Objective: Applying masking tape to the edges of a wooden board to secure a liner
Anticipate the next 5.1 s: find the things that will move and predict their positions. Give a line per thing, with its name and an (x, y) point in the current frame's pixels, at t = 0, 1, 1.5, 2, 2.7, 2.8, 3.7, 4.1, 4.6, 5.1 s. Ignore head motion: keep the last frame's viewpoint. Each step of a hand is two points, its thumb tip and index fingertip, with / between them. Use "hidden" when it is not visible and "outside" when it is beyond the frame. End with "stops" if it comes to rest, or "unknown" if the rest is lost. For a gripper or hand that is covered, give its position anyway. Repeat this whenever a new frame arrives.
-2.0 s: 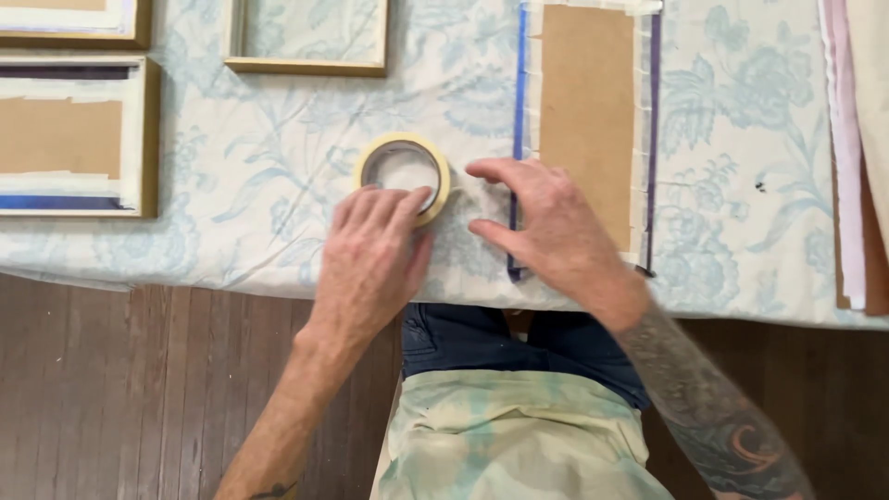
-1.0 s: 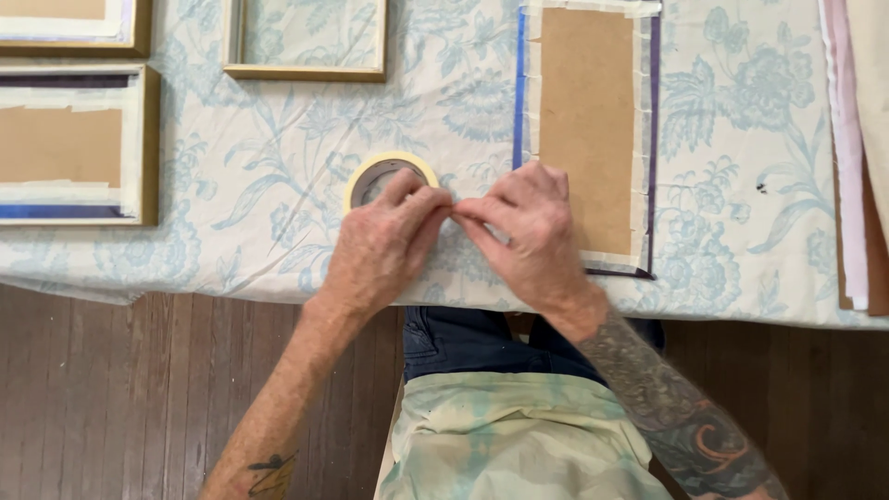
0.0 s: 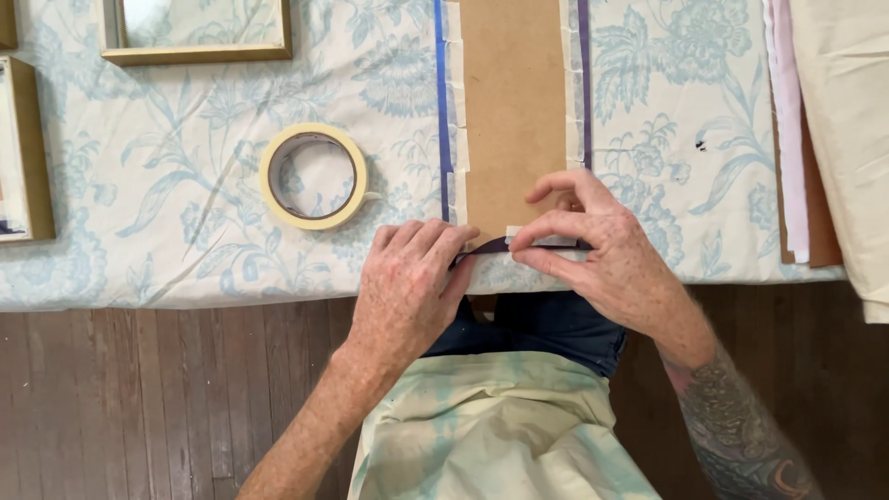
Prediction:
small piece of masking tape: (510, 246) (485, 244) (483, 242) (484, 242) (484, 237) (482, 236) (489, 235) (488, 236) (497, 237) (492, 244)
left hand: (468, 255)/(470, 236) (466, 245)/(477, 222) (466, 247)/(480, 225) (463, 253)/(482, 223) (486, 245)/(486, 221) (487, 244)/(487, 222) (485, 241)/(491, 220) (493, 242)/(492, 220) (493, 260)/(475, 244) (482, 236)/(471, 244)
right hand: (517, 256)/(512, 253) (492, 247)/(503, 224) (492, 244)/(504, 234) (492, 242)/(509, 237) (495, 239)/(508, 234) (495, 239)/(505, 233) (506, 243)/(505, 218) (497, 245)/(502, 208) (502, 249)/(494, 221) (497, 246)/(500, 235)

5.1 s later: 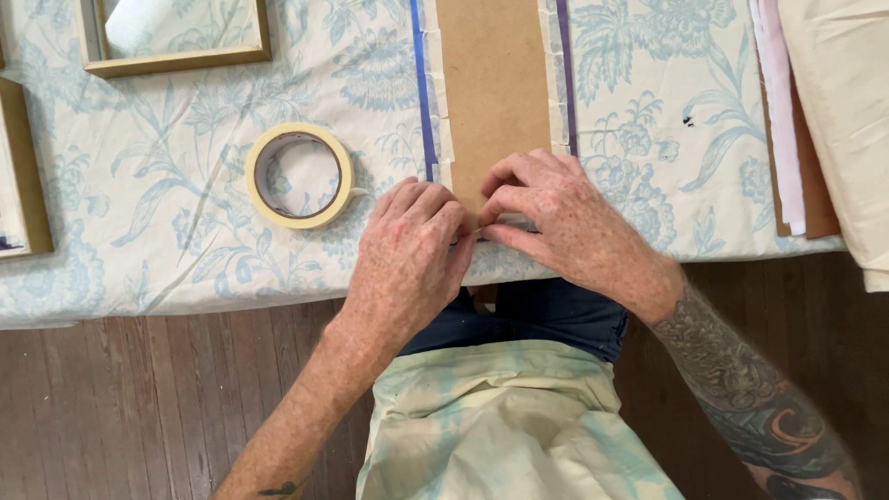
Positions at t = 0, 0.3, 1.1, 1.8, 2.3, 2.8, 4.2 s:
left hand: (470, 225)/(458, 233) (467, 224)/(454, 233) (466, 218)/(452, 217) (466, 226)/(455, 207) (459, 224)/(462, 210) (461, 217)/(460, 215) (376, 200)/(368, 185)
right hand: (485, 234)/(488, 223) (485, 232)/(493, 223) (482, 227)/(496, 215) (479, 220)/(493, 204) (474, 225)/(493, 207) (482, 229)/(495, 211) (484, 196)/(472, 175)

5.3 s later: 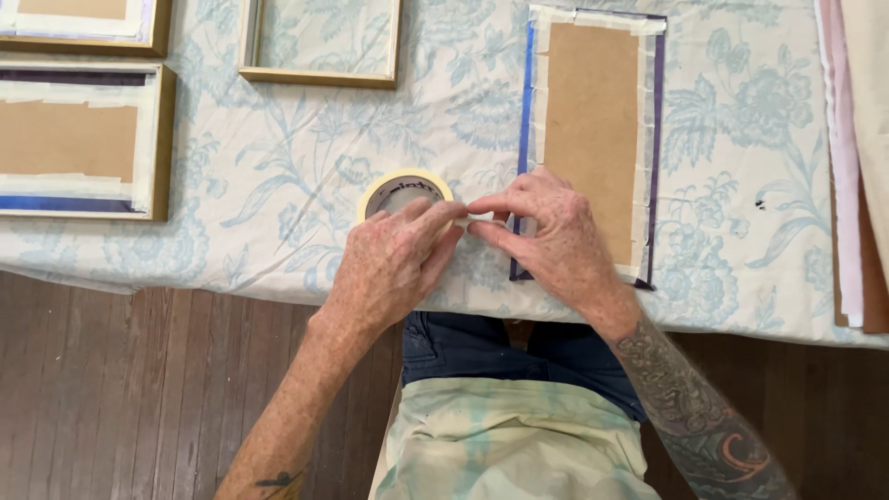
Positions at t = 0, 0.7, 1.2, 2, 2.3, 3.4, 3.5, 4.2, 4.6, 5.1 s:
roll of masking tape: (404, 214) (403, 203) (408, 196) stops
small piece of masking tape: (468, 219) (526, 285) (571, 336) (574, 288) (561, 270) (532, 272) (533, 269) (546, 273) (531, 276) (524, 270)
left hand: (458, 230)/(468, 211) (459, 215)/(456, 209) (457, 227)/(456, 171) (523, 275)/(516, 274) (525, 275)/(517, 275) (518, 279)/(517, 280) (518, 276)/(517, 270) (512, 269)/(518, 242) (517, 271)/(513, 250) (514, 271)/(517, 251)
right hand: (470, 227)/(465, 211) (469, 365)/(465, 364) (570, 343)/(573, 330) (578, 296)/(575, 290) (562, 296)/(561, 269) (536, 280)/(543, 230) (538, 280)/(546, 226) (544, 282)/(546, 248) (531, 278)/(546, 271) (533, 269)/(547, 268)

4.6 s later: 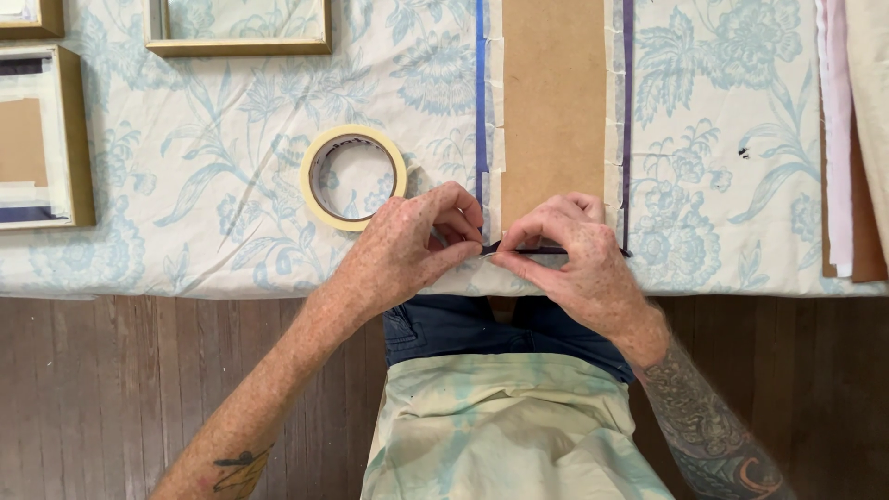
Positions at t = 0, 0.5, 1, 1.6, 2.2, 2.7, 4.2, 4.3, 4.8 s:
left hand: (478, 251)/(471, 229) (476, 252)/(476, 229) (476, 252)/(479, 230) (475, 254)/(477, 229) (475, 255)/(478, 229) (476, 253)/(476, 228) (488, 259)/(499, 217) (485, 257)/(498, 216) (488, 258)/(494, 186)
right hand: (494, 258)/(509, 250) (495, 248)/(510, 246) (486, 249)/(493, 238) (486, 246)/(493, 243) (487, 249)/(497, 232) (496, 244)/(502, 242) (501, 252)/(504, 243) (492, 258)/(493, 244) (485, 246)/(474, 237)

